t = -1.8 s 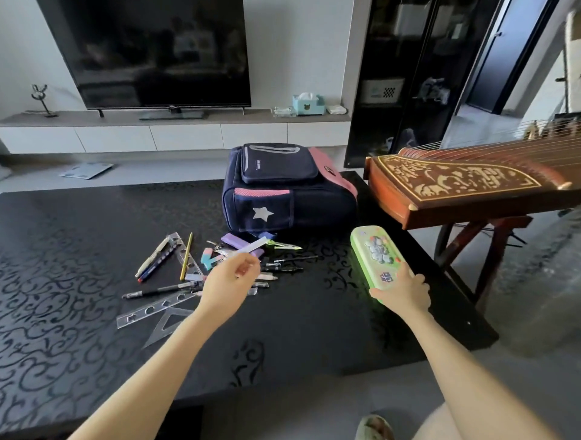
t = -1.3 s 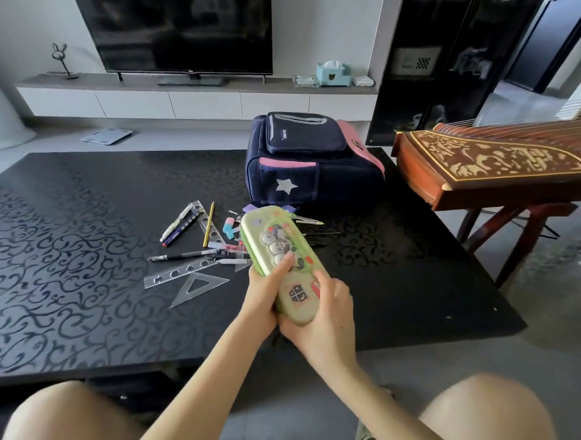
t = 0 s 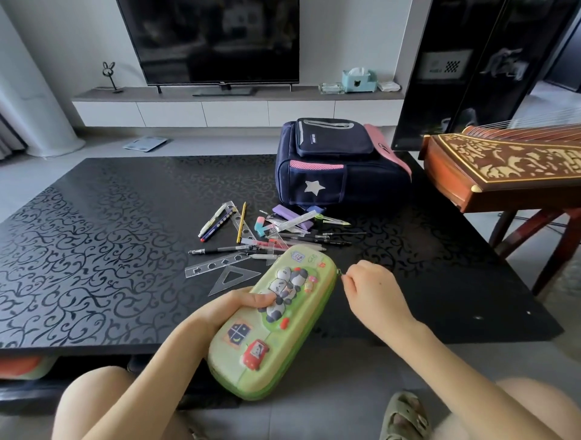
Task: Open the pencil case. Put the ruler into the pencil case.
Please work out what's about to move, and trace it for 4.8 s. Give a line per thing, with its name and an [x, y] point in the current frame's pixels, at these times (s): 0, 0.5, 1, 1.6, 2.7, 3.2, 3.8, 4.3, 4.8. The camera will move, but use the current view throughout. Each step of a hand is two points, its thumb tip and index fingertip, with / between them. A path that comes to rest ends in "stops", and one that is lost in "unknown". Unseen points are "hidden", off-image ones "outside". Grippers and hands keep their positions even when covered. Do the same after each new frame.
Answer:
green pencil case: [274, 318] [270, 269] [282, 325] [320, 299] [327, 286] [327, 286] [327, 286] [336, 288] [330, 287]
clear stencil ruler: [219, 263] [219, 263] [219, 263] [219, 263] [190, 280] [185, 324] [287, 287] hidden hidden
clear triangle set square: [232, 278] [232, 278] hidden hidden [198, 298] [188, 339] [324, 296] [368, 275] [334, 310]
left hand: [280, 309]/[291, 312] [267, 254]/[271, 260] [288, 320]/[297, 304] [270, 263]/[273, 262] [179, 311]/[166, 294] [111, 384]/[145, 338] [265, 285]/[267, 268] [298, 307]/[312, 292] [306, 261]/[305, 264]
right hand: [345, 272]/[352, 287] [272, 333]/[275, 340] [308, 352]/[295, 287] [335, 279]/[321, 261] [196, 338]/[210, 291] [217, 327]/[216, 329] [325, 307]/[324, 299] [390, 293]/[388, 284] [377, 332]/[361, 325]

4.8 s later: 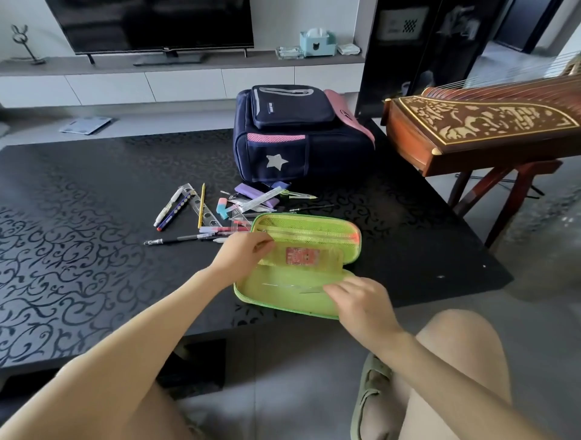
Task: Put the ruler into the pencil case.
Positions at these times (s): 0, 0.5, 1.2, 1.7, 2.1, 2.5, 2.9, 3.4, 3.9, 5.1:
clear stencil ruler: [201, 207] [201, 207] [201, 207] [202, 204] [208, 206] [205, 202] [213, 195] [208, 173] [206, 271] hidden
clear triangle set square: [239, 229] [239, 229] [235, 234] [235, 220] [239, 201] [242, 200] [246, 200] [277, 224] [345, 257] [318, 288]
yellow pencil: [202, 205] [202, 205] [202, 205] [202, 205] [202, 205] [202, 205] [219, 200] [218, 205] stops
left hand: [272, 241]/[272, 244] [273, 244]/[272, 250] [189, 228]/[195, 234] [200, 203]/[207, 201] [210, 211]/[210, 206] [220, 204]/[204, 211] [207, 212]/[208, 214] [183, 185]/[190, 186] [243, 265]/[250, 256] [278, 237]/[274, 239]
right hand: [348, 304]/[333, 300] [339, 300]/[319, 293] [237, 250]/[236, 218] [253, 241]/[246, 230] [257, 206]/[252, 206] [260, 206]/[255, 209] [268, 205]/[262, 206] [293, 221]/[287, 218] [364, 269]/[357, 269] [356, 309]/[335, 284]

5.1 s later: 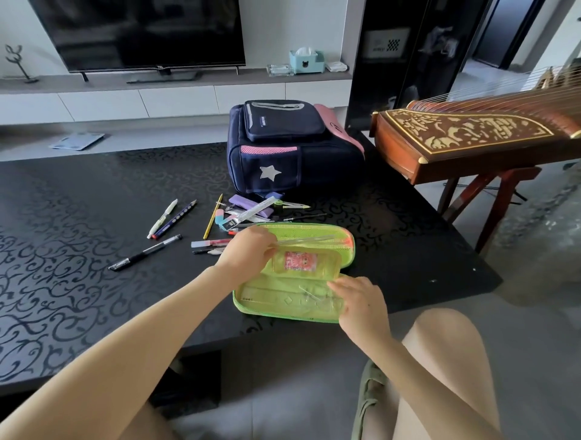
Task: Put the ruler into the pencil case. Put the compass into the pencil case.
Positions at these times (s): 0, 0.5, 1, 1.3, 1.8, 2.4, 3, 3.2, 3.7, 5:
green pencil case: [294, 274] [302, 273] [298, 274] [302, 267] [315, 273] [314, 281] [314, 281] [314, 281] [314, 281] [306, 274]
clear protractor: hidden hidden hidden hidden hidden hidden hidden [260, 225] [260, 213] [316, 289]
long white and black refill packet: [250, 212] [250, 212] [250, 212] [250, 212] [250, 212] [250, 212] [250, 212] [241, 209] [223, 211] [218, 218]
left hand: [272, 245]/[269, 247] [288, 259]/[282, 247] [299, 307]/[299, 274] [308, 302]/[308, 279] [246, 265]/[245, 273] [253, 232]/[255, 233] [260, 221]/[265, 217] [250, 223]/[251, 223] [233, 222]/[233, 224] [281, 261]/[278, 269]
right hand: [352, 315]/[330, 290] [325, 253]/[330, 241] [327, 254]/[328, 241] [330, 250]/[327, 239] [351, 276]/[340, 273] [295, 221]/[283, 224] [271, 216]/[276, 217] [263, 228]/[276, 219] [275, 219]/[274, 217] [324, 280]/[327, 273]

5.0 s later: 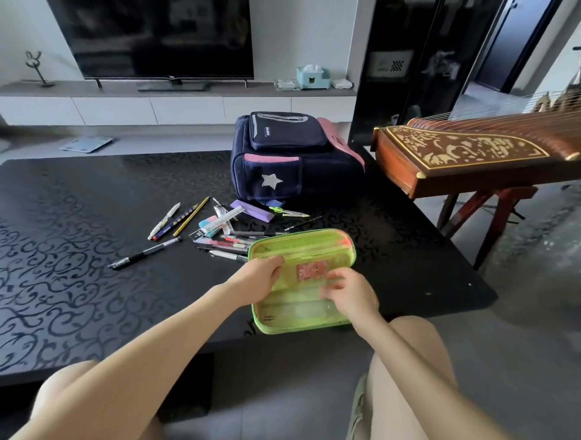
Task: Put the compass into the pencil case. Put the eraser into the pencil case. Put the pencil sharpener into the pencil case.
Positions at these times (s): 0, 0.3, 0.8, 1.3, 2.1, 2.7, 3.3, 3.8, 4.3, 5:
clear protractor: [310, 295] [293, 314] hidden hidden hidden hidden hidden hidden hidden hidden
flat purple box: [252, 210] [252, 210] [252, 210] [252, 210] [252, 210] [270, 202] [309, 242] hidden hidden hidden
long white and black refill packet: [218, 222] [218, 222] [218, 222] [218, 222] [218, 222] [218, 222] [218, 222] [218, 222] [224, 219] [186, 212]
left hand: [278, 267]/[275, 274] [279, 279]/[274, 289] [242, 257]/[245, 262] [247, 242]/[241, 242] [247, 249]/[251, 245] [261, 258]/[266, 253] [275, 274]/[281, 266] [290, 258]/[287, 257] [220, 222]/[215, 220] [182, 211]/[184, 219]
right hand: [320, 287]/[323, 280] [314, 286]/[320, 288] [281, 235]/[281, 236] [252, 215]/[259, 224] [321, 227]/[329, 231] [284, 209]/[283, 201] [332, 229]/[320, 233] [295, 247]/[296, 251] [275, 223]/[271, 234] [218, 215]/[231, 209]

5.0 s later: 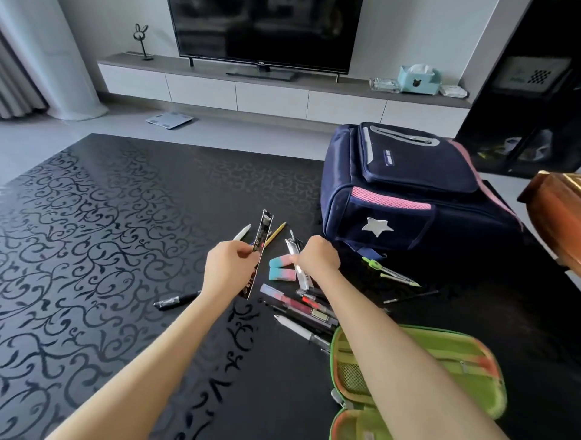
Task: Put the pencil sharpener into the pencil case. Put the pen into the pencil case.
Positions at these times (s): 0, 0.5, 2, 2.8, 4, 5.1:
green pencil case: [418, 404] [418, 404] [413, 421] [408, 421] [404, 412] [406, 418]
long white and black refill packet: [258, 252] [248, 263] [391, 348] [396, 366] hidden hidden
long white refill packet: [299, 263] [295, 263] [403, 351] [406, 372] hidden hidden
thin black pen refill: [411, 297] [411, 297] [411, 297] [411, 297] [411, 297] [391, 358]
left hand: [254, 251]/[254, 262] [247, 258]/[247, 263] [394, 372]/[385, 371] [377, 344]/[374, 353] [350, 326]/[351, 322] [359, 331]/[351, 329]
right hand: [293, 255]/[310, 248] [286, 263]/[307, 260] [412, 355]/[414, 356] [432, 355]/[425, 357] [477, 390]/[469, 381] [423, 369]/[425, 378]

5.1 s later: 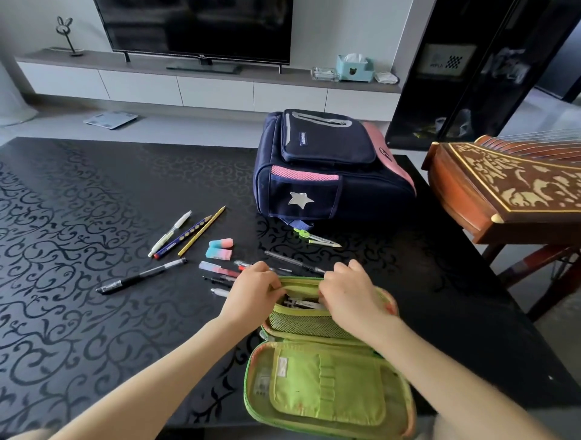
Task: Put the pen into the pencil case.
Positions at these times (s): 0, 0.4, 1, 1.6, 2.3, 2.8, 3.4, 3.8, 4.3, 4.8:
green pencil case: [329, 349] [329, 350] [327, 352] [329, 356] [319, 358] [313, 360] [272, 367] [274, 368] [272, 365] [280, 362]
green drawing compass: [317, 239] [317, 239] [319, 243] [310, 308] [280, 313] stops
thin black pen refill: hidden hidden [283, 270] [283, 270] [266, 262] [269, 240] hidden hidden hidden hidden
left hand: [284, 285]/[278, 285] [284, 286]/[278, 288] [276, 299]/[272, 299] [278, 297]/[273, 301] [267, 313]/[265, 314] [247, 321]/[246, 321] [219, 305]/[215, 311] [223, 319]/[244, 310] [310, 307]/[298, 305] [323, 301]/[311, 305]
right hand: [336, 307]/[335, 312] [324, 244]/[335, 264] [323, 258]/[328, 255] [327, 285]/[314, 295] [281, 257]/[283, 256] [293, 245]/[298, 253] [300, 303]/[287, 318] [337, 293]/[334, 288] [330, 296]/[329, 300] [337, 291]/[334, 287]

